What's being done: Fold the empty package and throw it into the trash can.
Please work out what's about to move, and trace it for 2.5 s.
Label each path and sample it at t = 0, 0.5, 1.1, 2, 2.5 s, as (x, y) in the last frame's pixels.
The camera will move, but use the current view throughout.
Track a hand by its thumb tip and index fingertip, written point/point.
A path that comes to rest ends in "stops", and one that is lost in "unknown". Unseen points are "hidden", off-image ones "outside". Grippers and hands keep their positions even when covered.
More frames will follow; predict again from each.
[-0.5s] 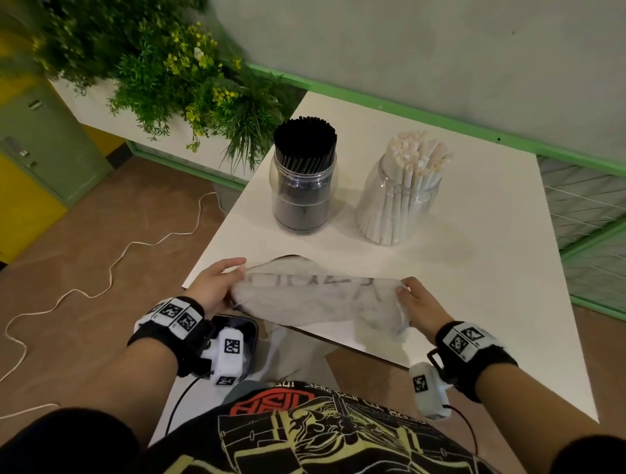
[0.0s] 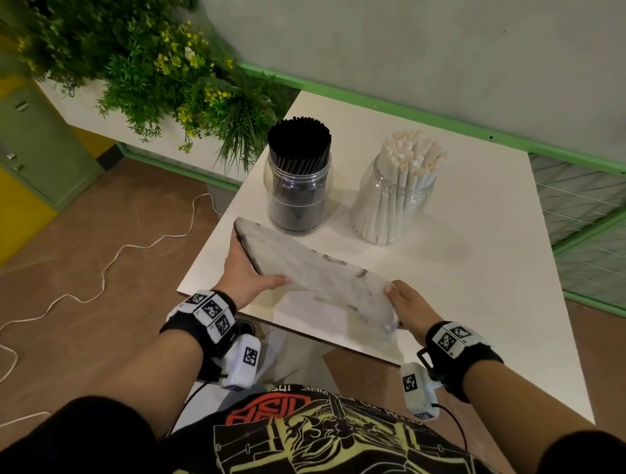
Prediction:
translucent empty plastic package: (315, 275) (332, 266) (329, 278) (355, 235) (318, 230)
left hand: (292, 280)/(244, 231) (276, 235)/(261, 223) (277, 244)/(286, 246) (342, 247)/(348, 226) (321, 211)/(307, 193)
right hand: (386, 284)/(381, 297) (398, 272)/(397, 287) (345, 334)/(347, 262) (374, 219)/(378, 193) (320, 266)/(334, 209)

